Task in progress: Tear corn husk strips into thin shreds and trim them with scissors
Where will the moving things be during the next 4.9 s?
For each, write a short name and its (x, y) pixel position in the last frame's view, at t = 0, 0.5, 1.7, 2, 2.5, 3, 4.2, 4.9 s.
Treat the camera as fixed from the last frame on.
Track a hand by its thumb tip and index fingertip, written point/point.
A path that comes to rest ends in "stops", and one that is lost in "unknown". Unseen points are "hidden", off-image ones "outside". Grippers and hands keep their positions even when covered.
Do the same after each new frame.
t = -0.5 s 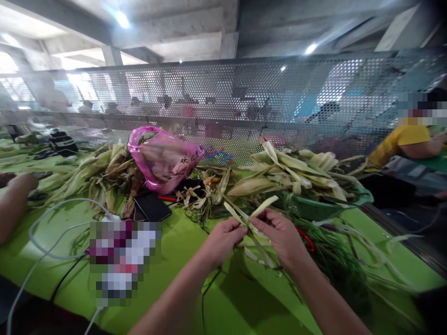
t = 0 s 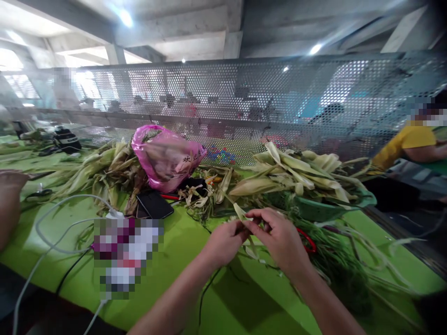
knotted corn husk strips: (247, 225) (252, 231) (241, 217) (239, 215) (239, 218) (239, 219) (245, 221) (250, 225)
left hand: (251, 232)/(256, 233) (262, 243)/(264, 253) (240, 212)/(239, 222) (239, 211)/(241, 217) (239, 214)/(233, 222) (238, 213)/(232, 222) (249, 218)/(246, 229) (257, 232)/(257, 236)

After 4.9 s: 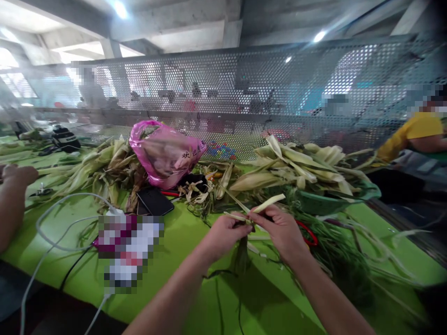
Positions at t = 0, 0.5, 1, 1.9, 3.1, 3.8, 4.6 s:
knotted corn husk strips: (249, 220) (231, 210) (240, 210) (212, 203) (234, 211) (238, 212) (242, 215)
left hand: (256, 227)/(256, 230) (236, 211)/(237, 207) (242, 213)/(240, 210) (221, 200)/(224, 203) (233, 206)/(233, 211) (237, 210)/(237, 216) (240, 211)/(242, 215)

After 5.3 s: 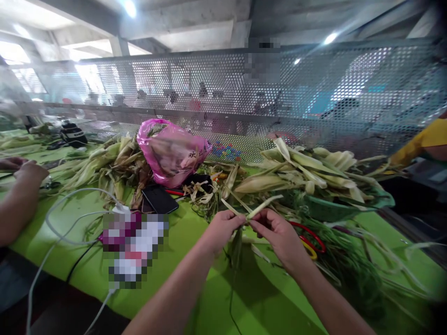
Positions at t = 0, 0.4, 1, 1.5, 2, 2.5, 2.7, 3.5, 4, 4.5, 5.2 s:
knotted corn husk strips: (246, 221) (241, 214) (238, 217) (250, 222) (245, 216) (248, 220) (250, 217) (247, 217) (246, 222) (251, 222) (246, 230)
left hand: (251, 217)/(249, 224) (242, 211)/(239, 215) (246, 215)/(238, 214) (252, 220)/(251, 223) (243, 215)/(242, 223) (252, 229)/(254, 227) (253, 224)/(253, 223) (246, 220)/(247, 221) (247, 236)/(249, 238) (252, 221)/(255, 235) (246, 225)/(245, 235)
right hand: (249, 220)/(251, 221) (248, 231)/(236, 224) (251, 234)/(236, 230) (256, 218)/(257, 219) (250, 222)/(257, 217) (254, 222)/(250, 213) (256, 219)/(254, 209) (257, 217)/(256, 215) (249, 227)/(245, 226) (253, 225)/(254, 218) (252, 226)/(249, 225)

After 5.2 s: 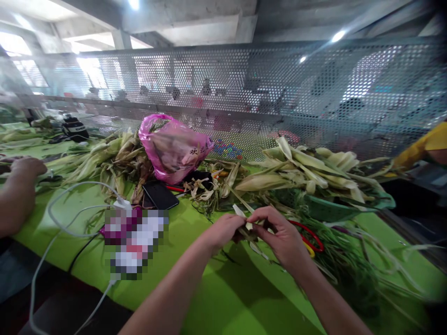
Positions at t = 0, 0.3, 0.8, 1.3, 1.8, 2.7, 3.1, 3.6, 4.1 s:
knotted corn husk strips: (247, 226) (246, 224) (250, 225) (250, 225) (252, 218) (256, 217) (256, 216) (256, 221) (251, 211)
left hand: (246, 222)/(245, 231) (246, 218)/(244, 226) (245, 225)/(247, 223) (246, 224)/(248, 225) (250, 219)/(245, 218) (253, 224)/(253, 220) (254, 218)/(252, 223) (256, 227)/(260, 226) (249, 212)/(243, 217)
right hand: (252, 223)/(250, 222) (253, 224)/(251, 227) (257, 226)/(261, 232) (255, 224)/(254, 229) (252, 224)/(252, 212) (260, 222)/(260, 217) (267, 217)/(258, 204) (267, 215)/(259, 211) (266, 215)/(264, 212)

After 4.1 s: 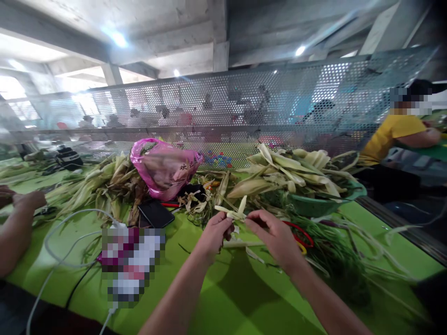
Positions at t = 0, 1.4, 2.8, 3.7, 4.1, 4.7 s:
knotted corn husk strips: (237, 217) (245, 228) (239, 223) (248, 227) (245, 230) (239, 220)
left hand: (235, 218)/(231, 224) (245, 237)/(250, 242) (238, 218)/(232, 227) (251, 230)/(252, 237) (256, 241)/(258, 245) (236, 216)/(245, 225)
right hand: (250, 218)/(249, 216) (246, 223)/(244, 218) (248, 222)/(250, 230) (250, 218)/(252, 213) (244, 226)/(245, 228) (251, 217)/(251, 214)

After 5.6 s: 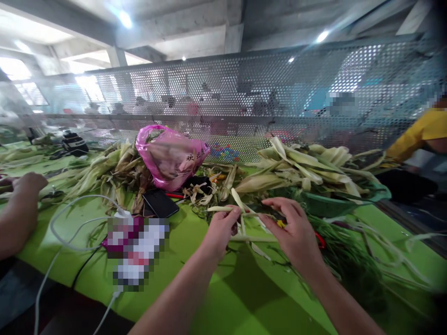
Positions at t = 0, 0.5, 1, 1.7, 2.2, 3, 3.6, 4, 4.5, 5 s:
knotted corn husk strips: (242, 213) (242, 212) (243, 216) (253, 216) (254, 221) (260, 226) (263, 233) (248, 215) (246, 217) (261, 225)
left hand: (243, 207)/(247, 216) (240, 205)/(247, 212) (242, 205)/(240, 217) (219, 194)/(259, 217) (255, 219)/(258, 228) (262, 228)/(265, 235) (273, 239)/(276, 250) (250, 214)/(250, 217) (252, 214)/(249, 222) (268, 233)/(265, 237)
right hand: (262, 214)/(263, 209) (246, 222)/(246, 227) (247, 222)/(250, 231) (259, 215)/(262, 216) (256, 220)/(258, 220) (265, 214)/(270, 197) (261, 217)/(261, 218) (254, 219)/(256, 225) (256, 216)/(253, 217) (263, 211)/(265, 220)

